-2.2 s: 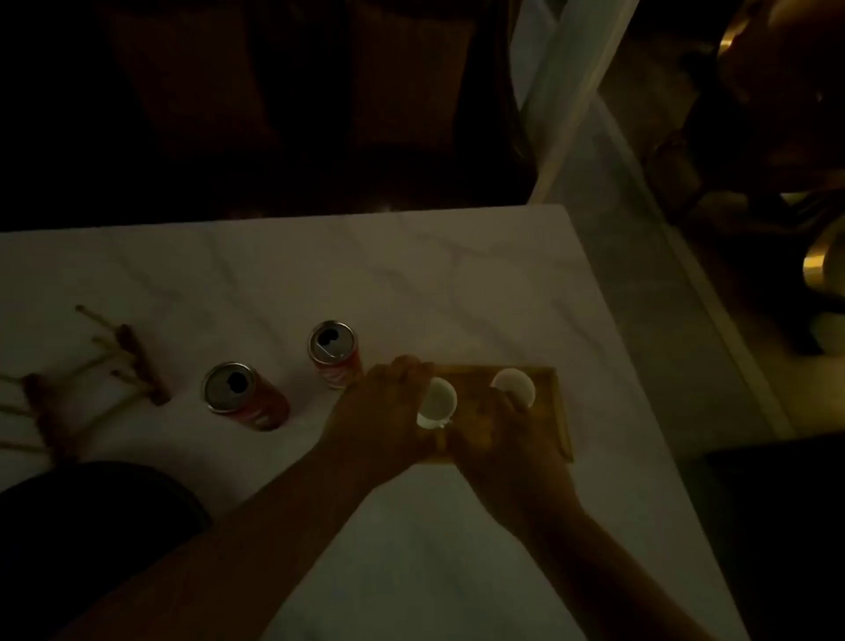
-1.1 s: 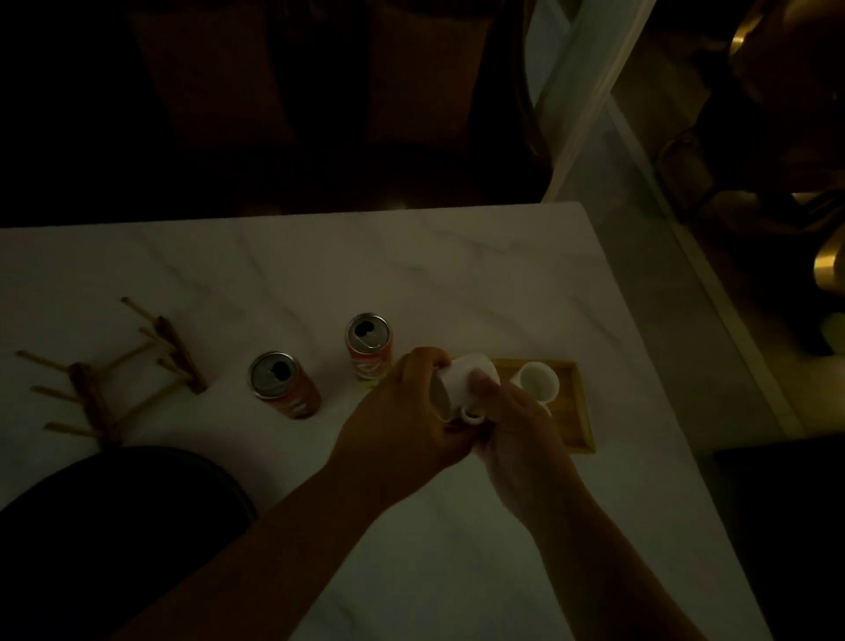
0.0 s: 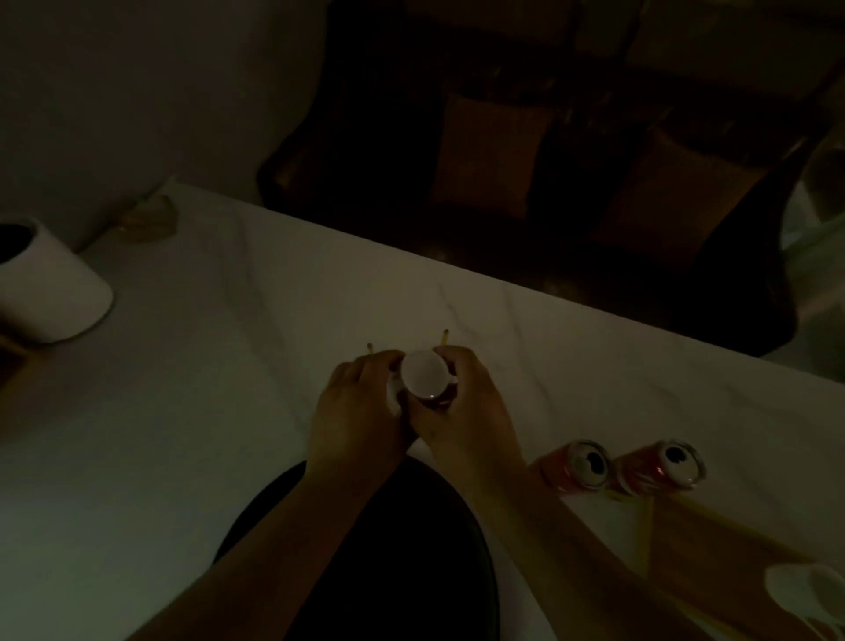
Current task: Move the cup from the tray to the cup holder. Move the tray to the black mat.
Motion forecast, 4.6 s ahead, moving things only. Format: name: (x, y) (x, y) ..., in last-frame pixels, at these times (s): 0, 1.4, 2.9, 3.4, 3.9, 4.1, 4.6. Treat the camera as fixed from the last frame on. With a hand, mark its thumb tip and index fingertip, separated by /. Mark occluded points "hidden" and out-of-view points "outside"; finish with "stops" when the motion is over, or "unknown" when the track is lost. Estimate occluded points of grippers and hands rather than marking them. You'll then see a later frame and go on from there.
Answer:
small white cup: (422, 379) (376, 351) hidden hidden hidden hidden (370, 356)
small white cup: (808, 595) (808, 595) (808, 595) (813, 590) outside outside (697, 415)
left hand: (412, 414)/(398, 367) (381, 376)/(362, 333) outside/(809, 506) (793, 616)/(831, 555) outside outside (685, 450)/(645, 383)
right hand: (397, 390)/(430, 351) (359, 354)/(387, 327) outside outside/(826, 593) outside/(831, 575) outside (669, 411)/(720, 388)

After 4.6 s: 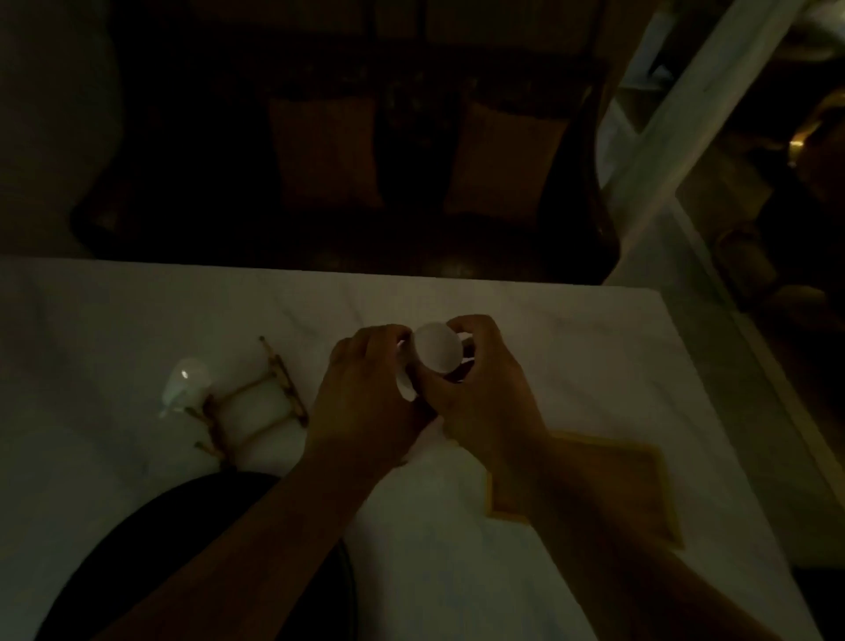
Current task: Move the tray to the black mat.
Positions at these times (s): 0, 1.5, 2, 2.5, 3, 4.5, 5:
small white cup: (433, 354) (273, 339) (271, 338) (269, 343) stops
rectangular wooden tray: (591, 486) (591, 486) (591, 486) (591, 486) (591, 486) (574, 552) (497, 587)
left hand: (442, 388)/(406, 338) (268, 354)/(261, 348) (277, 359)/(246, 330) (344, 375)/(299, 319) (545, 492)/(499, 395) (491, 523)/(482, 498) (390, 566)/(391, 526)
right hand: (402, 359)/(446, 325) (252, 342)/(277, 324) (254, 346)/(278, 311) (352, 368)/(383, 298) (593, 448)/(624, 375) (671, 550)/(667, 530) (602, 574)/(595, 549)

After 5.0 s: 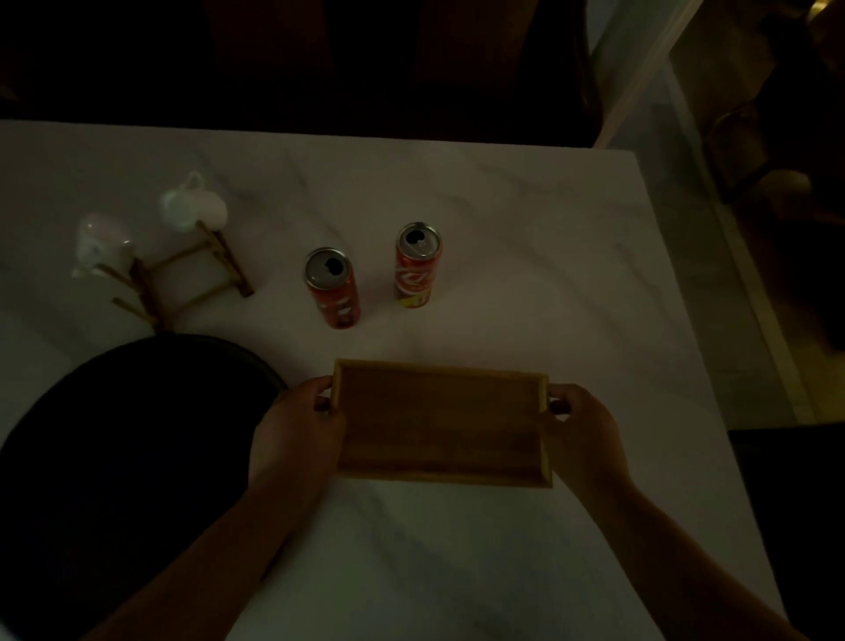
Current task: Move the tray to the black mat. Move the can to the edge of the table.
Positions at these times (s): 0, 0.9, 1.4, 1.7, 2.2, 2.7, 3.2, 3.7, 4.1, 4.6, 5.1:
rectangular wooden tray: (441, 423) (217, 464) (142, 476) (142, 481) (150, 481) stops
red soda can: (333, 287) (333, 287) (333, 287) (333, 287) (333, 287) (333, 287) (333, 287) (328, 282) (318, 286) (227, 334) outside
red soda can with yellow patch: (416, 264) (416, 264) (416, 264) (416, 264) (416, 264) (416, 264) (416, 264) (418, 260) (397, 262) (312, 327) (35, 462)
left hand: (337, 409)/(338, 377) (92, 467)/(87, 439) outside/(3, 464) (3, 494)/(14, 462) (17, 477)/(24, 472) (180, 442)/(142, 367) (318, 346)/(279, 284) (355, 299)/(325, 267) (343, 308)/(313, 276) (261, 351)/(238, 328) (20, 512)/outside
right hand: (543, 411)/(539, 391) (333, 427)/(322, 407) (264, 429)/(257, 410) (265, 436)/(254, 416) (270, 438)/(267, 411) (261, 416)/(300, 349) (392, 358)/(431, 317) (405, 293)/(444, 243) (374, 288)/(395, 251) (291, 360)/(318, 313) (10, 519)/(51, 425)

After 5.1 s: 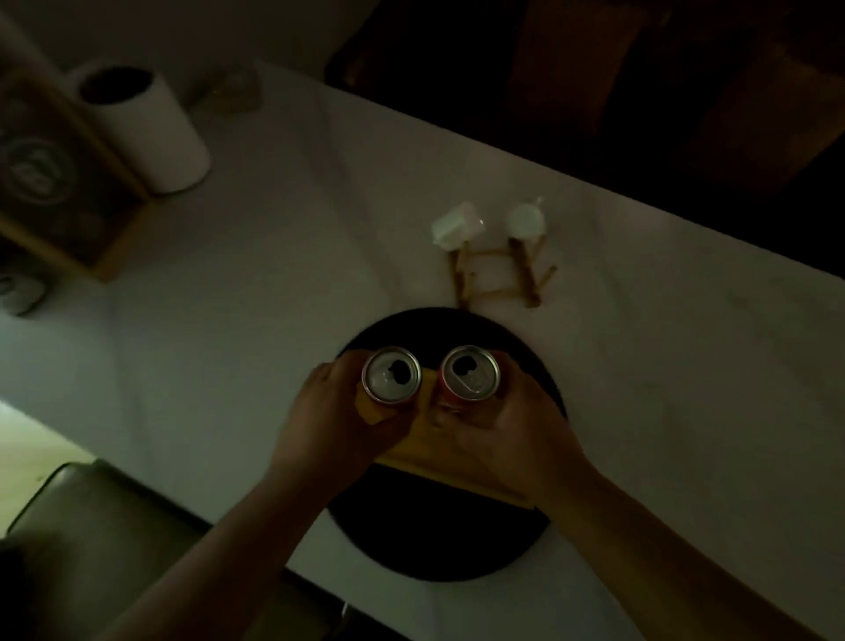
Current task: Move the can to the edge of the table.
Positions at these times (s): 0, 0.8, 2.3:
red soda can: (389, 382) (148, 528) (231, 555)
red soda can with yellow patch: (467, 382) (205, 527) (263, 553)
left hand: (417, 411)/(383, 364) (180, 551)/(149, 502) (239, 587)/(204, 532)
right hand: (432, 415)/(460, 357) (187, 577)/(212, 490) (236, 604)/(296, 525)

